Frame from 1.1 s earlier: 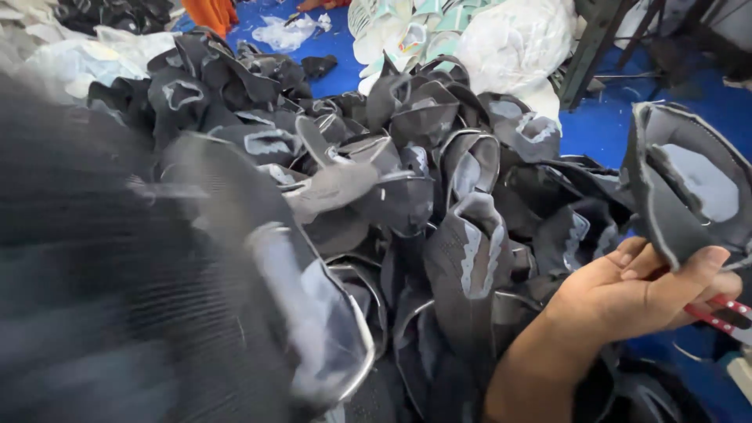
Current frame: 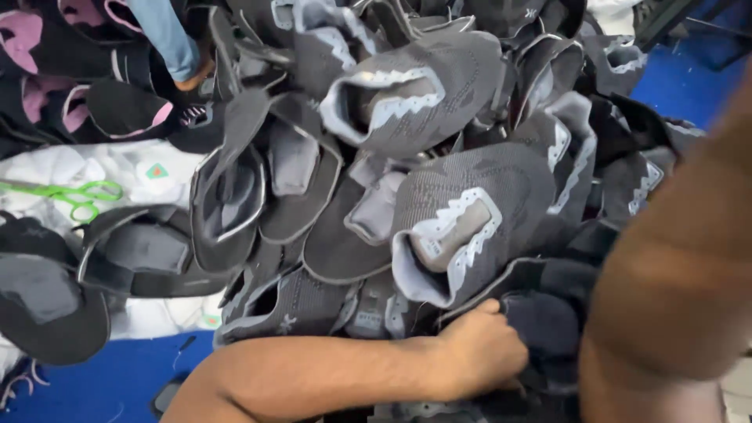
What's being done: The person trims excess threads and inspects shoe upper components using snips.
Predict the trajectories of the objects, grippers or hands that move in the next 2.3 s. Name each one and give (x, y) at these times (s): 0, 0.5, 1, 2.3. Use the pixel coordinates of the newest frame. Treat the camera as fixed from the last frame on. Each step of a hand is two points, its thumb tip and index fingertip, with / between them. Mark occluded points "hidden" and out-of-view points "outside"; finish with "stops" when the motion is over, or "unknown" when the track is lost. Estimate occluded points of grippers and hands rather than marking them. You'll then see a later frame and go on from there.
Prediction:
red thread snips: hidden outside (749, 118) (692, 129)
dark gray shoe upper with light gray tongue lining: hidden (691, 25) (698, 41) (639, 29)
dark gray knit shoe upper: (535, 323) (422, 32) (427, 58) (427, 58)
left hand: (509, 375)/(496, 366) (480, 77)/(457, 65) (385, 30)/(355, 14) outside
right hand: outside outside/(744, 86) outside/(729, 95) (672, 77)/(664, 122)

